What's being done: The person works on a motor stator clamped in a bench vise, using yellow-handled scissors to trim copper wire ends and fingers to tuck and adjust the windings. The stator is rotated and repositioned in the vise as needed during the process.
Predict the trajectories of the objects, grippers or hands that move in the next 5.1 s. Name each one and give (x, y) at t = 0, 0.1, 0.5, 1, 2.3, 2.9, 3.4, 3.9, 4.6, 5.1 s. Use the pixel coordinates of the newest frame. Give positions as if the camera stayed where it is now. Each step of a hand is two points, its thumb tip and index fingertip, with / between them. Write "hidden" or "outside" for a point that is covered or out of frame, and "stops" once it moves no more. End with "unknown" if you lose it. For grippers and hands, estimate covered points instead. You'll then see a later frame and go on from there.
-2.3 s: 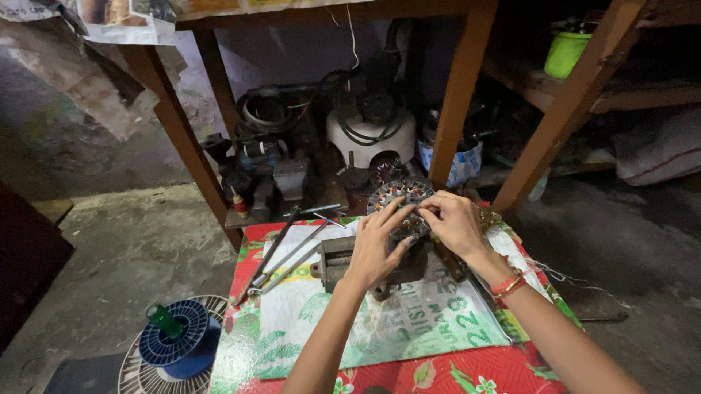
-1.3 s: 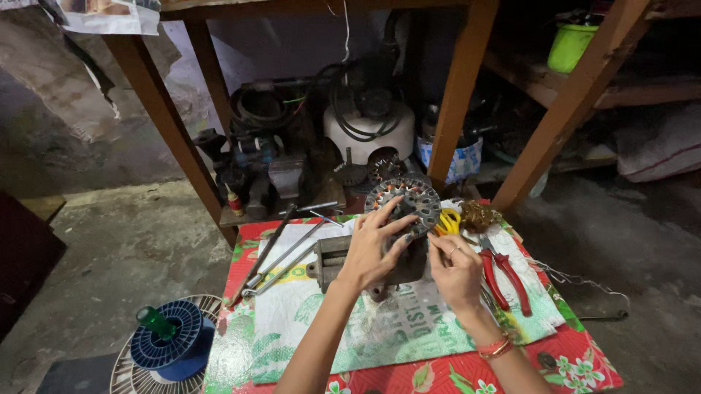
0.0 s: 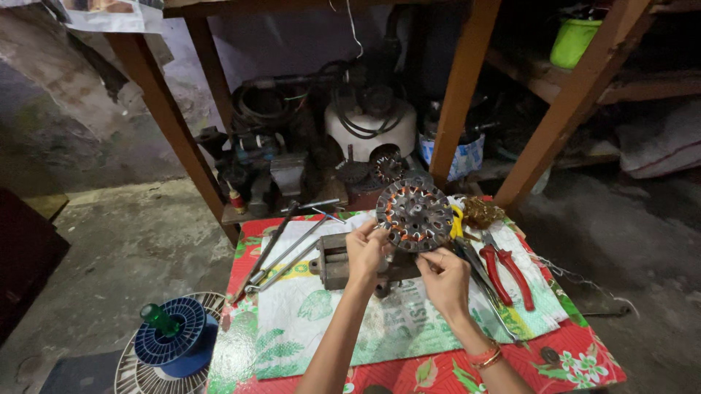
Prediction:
left hand: (387, 228)/(393, 216) (386, 230)/(392, 217) (385, 233)/(387, 216) (385, 229)/(386, 213) (419, 281)/(413, 253) (421, 283)/(412, 256) (409, 261)/(423, 235) (404, 256)/(420, 234) (398, 257)/(416, 233) (396, 260)/(414, 233)
right hand: (420, 258)/(420, 251) (421, 260)/(421, 253) (421, 265)/(417, 256) (415, 268)/(410, 257) (428, 247)/(422, 241) (429, 231)/(428, 224) (440, 238)/(438, 229) (441, 260)/(439, 250) (417, 265)/(414, 257) (419, 263)/(415, 258)

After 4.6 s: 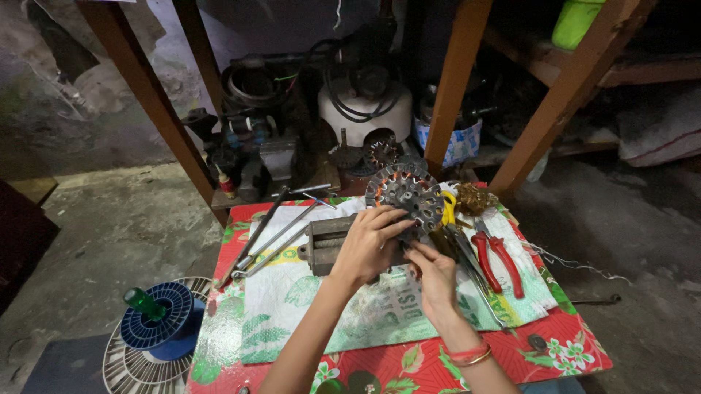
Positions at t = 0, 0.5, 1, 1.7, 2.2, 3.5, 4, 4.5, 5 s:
right hand: (410, 252)/(408, 244) (412, 250)/(408, 245) (415, 251)/(410, 244) (439, 210)/(427, 213) (436, 206)/(426, 198) (427, 251)/(427, 241) (413, 254)/(410, 244) stops

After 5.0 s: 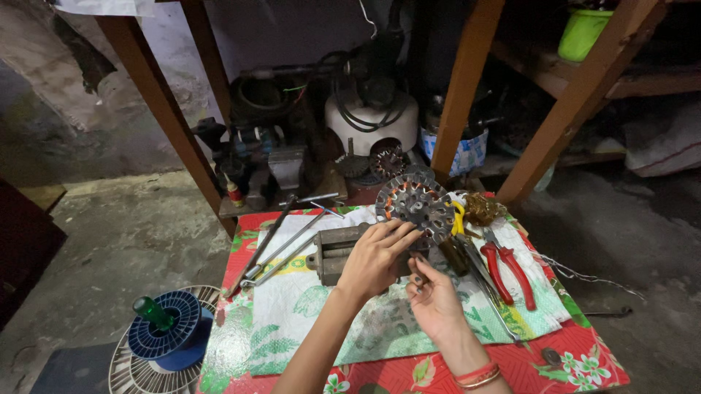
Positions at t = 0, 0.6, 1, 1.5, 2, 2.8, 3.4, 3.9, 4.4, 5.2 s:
left hand: (395, 261)/(417, 229) (402, 261)/(417, 229) (411, 259)/(415, 227) (408, 256)/(416, 230) (406, 256)/(415, 229) (405, 259)/(416, 230) (407, 257)/(419, 231) (404, 255)/(415, 229) (393, 270)/(402, 240) (400, 257)/(416, 229)
right hand: (422, 262)/(418, 258) (432, 262)/(419, 254) (449, 238)/(429, 229) (448, 218)/(428, 212) (451, 252)/(448, 237) (442, 263)/(442, 249) (433, 266)/(431, 255) (426, 269)/(423, 255) (424, 274)/(422, 262) (422, 276)/(418, 255)

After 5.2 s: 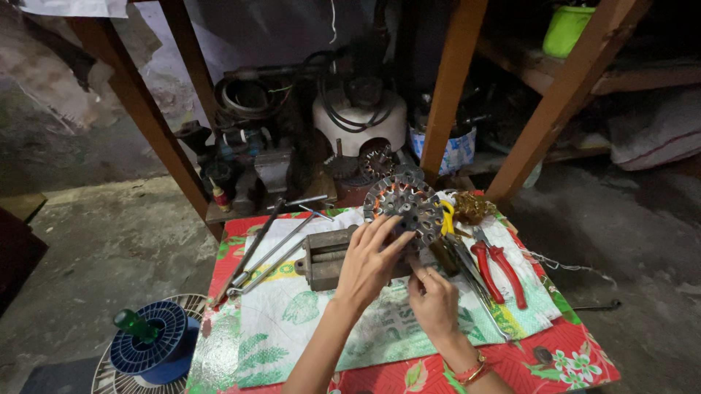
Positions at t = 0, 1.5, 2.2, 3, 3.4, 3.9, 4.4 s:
left hand: (392, 258)/(407, 229) (395, 260)/(399, 232) (394, 260)/(399, 231) (394, 259)/(400, 231) (394, 257)/(399, 231) (404, 258)/(401, 231) (408, 257)/(402, 230)
right hand: (415, 275)/(410, 255) (420, 271)/(411, 263) (415, 275)/(408, 264) (417, 283)/(410, 273) (410, 277)/(406, 262) (422, 265)/(415, 253) (426, 244)/(423, 237)

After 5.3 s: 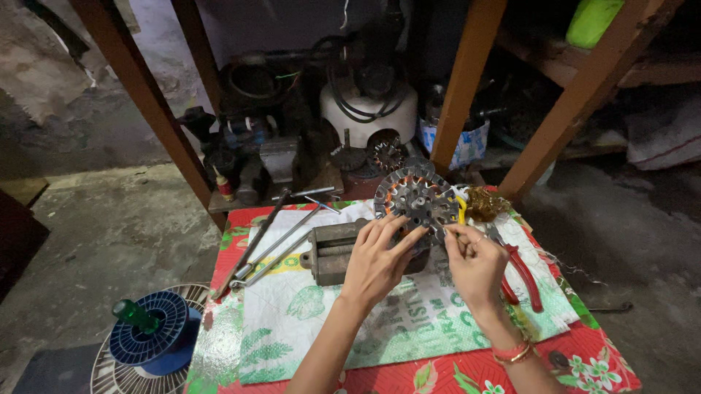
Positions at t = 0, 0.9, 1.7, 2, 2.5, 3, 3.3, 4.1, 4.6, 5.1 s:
left hand: (411, 252)/(423, 227) (410, 254)/(423, 226) (403, 255)/(421, 227) (403, 254)/(422, 226) (412, 257)/(412, 215) (411, 257)/(418, 222) (411, 258)/(424, 226) stops
right hand: (449, 234)/(450, 225) (447, 260)/(443, 251) (418, 267)/(412, 256) (424, 262)/(419, 253) (424, 242)/(423, 235) (437, 223)/(439, 219) (450, 237)/(450, 226) (450, 247)/(450, 236) (465, 229)/(466, 224) (460, 229)/(456, 227)

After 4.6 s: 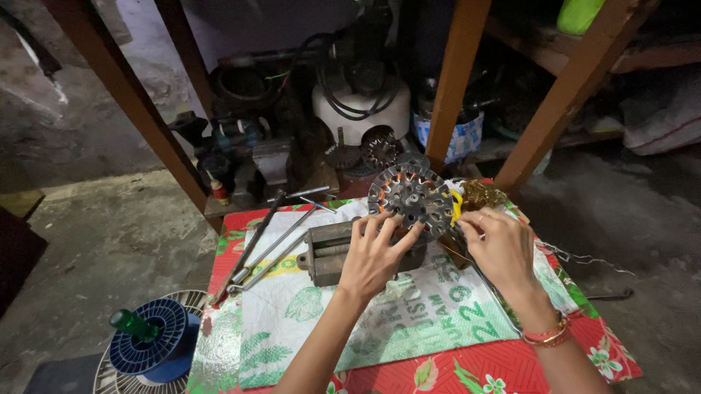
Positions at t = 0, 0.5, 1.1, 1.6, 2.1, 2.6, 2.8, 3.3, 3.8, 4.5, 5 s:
left hand: (396, 248)/(420, 221) (398, 246)/(421, 221) (391, 247)/(416, 222) (383, 243)/(410, 218) (407, 231)/(404, 213) (416, 227)/(408, 208) (417, 229)/(408, 208) (415, 235)/(407, 209) (417, 233)/(407, 209) (411, 235)/(409, 206) (412, 232)/(408, 208)
right hand: (463, 222)/(464, 217) (458, 222)/(454, 220) (432, 213)/(431, 207) (425, 249)/(419, 225) (423, 254)/(417, 236) (426, 257)/(423, 249) (423, 259)/(420, 252) (433, 262)/(433, 246) (421, 247)/(424, 238) (432, 258)/(429, 248) (423, 256)/(410, 256)

